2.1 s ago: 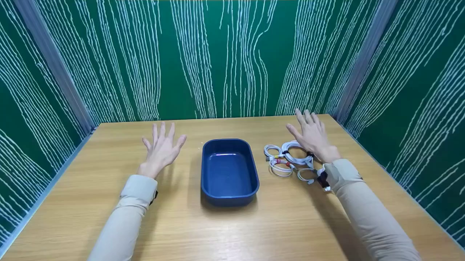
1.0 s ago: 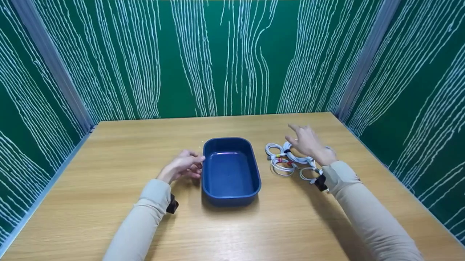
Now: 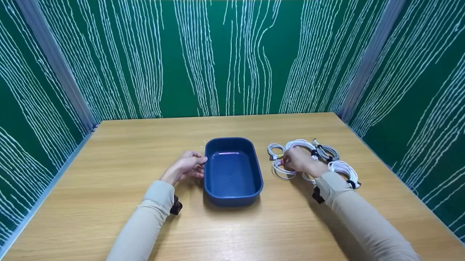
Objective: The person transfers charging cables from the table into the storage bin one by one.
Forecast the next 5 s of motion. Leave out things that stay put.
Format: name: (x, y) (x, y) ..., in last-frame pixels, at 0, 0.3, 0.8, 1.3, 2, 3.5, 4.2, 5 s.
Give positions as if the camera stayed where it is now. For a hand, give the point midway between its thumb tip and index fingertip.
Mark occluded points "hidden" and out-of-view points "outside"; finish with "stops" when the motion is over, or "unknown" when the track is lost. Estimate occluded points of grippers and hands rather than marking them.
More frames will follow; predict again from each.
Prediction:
small white cable coil with red tie: (284, 167) (284, 167) (283, 161) (278, 154) (268, 144) (236, 148) (222, 158) (222, 158)
right hand: (295, 162) (295, 161) (296, 156) (293, 150) (283, 142) (252, 143) (260, 135) (287, 147)

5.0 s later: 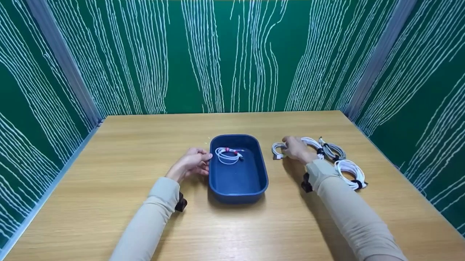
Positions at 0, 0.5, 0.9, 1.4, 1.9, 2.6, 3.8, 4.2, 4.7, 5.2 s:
small white cable coil with yellow tie: (280, 151) (277, 155) (277, 156) (279, 154) (281, 153) (279, 145) (265, 141) (258, 142) (253, 142) (248, 145)
right hand: (293, 145) (292, 151) (292, 153) (294, 148) (296, 149) (293, 141) (280, 138) (273, 138) (267, 139) (261, 139)

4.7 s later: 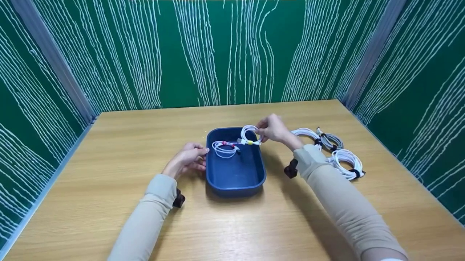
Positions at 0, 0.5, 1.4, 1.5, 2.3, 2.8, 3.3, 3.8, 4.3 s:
small white cable coil with yellow tie: (250, 135) (246, 138) (243, 149) stops
right hand: (265, 130) (259, 131) (255, 129) (257, 128) (310, 133) (323, 140) stops

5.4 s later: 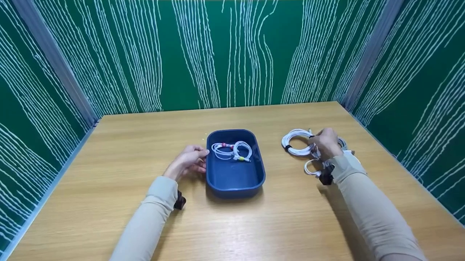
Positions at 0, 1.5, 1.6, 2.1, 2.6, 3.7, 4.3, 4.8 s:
large white cable coil with two black straps: (299, 142) (284, 139) (283, 138) (279, 135) (271, 134) (251, 139) (240, 144) (234, 147)
right hand: (320, 140) (305, 134) (304, 134) (301, 129) (293, 128) (273, 131) (262, 135) (256, 138)

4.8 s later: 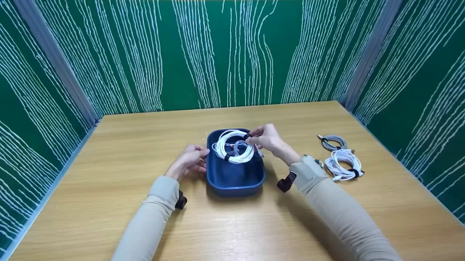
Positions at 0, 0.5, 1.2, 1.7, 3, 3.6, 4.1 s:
large white cable coil with two black straps: (235, 146) (233, 149) (232, 163) stops
right hand: (257, 137) (254, 140) (257, 134) (291, 130) unknown

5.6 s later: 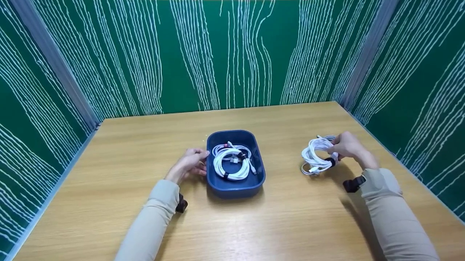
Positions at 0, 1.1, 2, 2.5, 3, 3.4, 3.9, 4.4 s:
thick white cable coil with one black strap: (320, 155) (314, 156) (306, 155) (305, 156) (304, 154) (301, 152) (291, 148) (281, 146)
right hand: (336, 150) (331, 151) (323, 148) (323, 149) (321, 148) (317, 145) (308, 142) (298, 139)

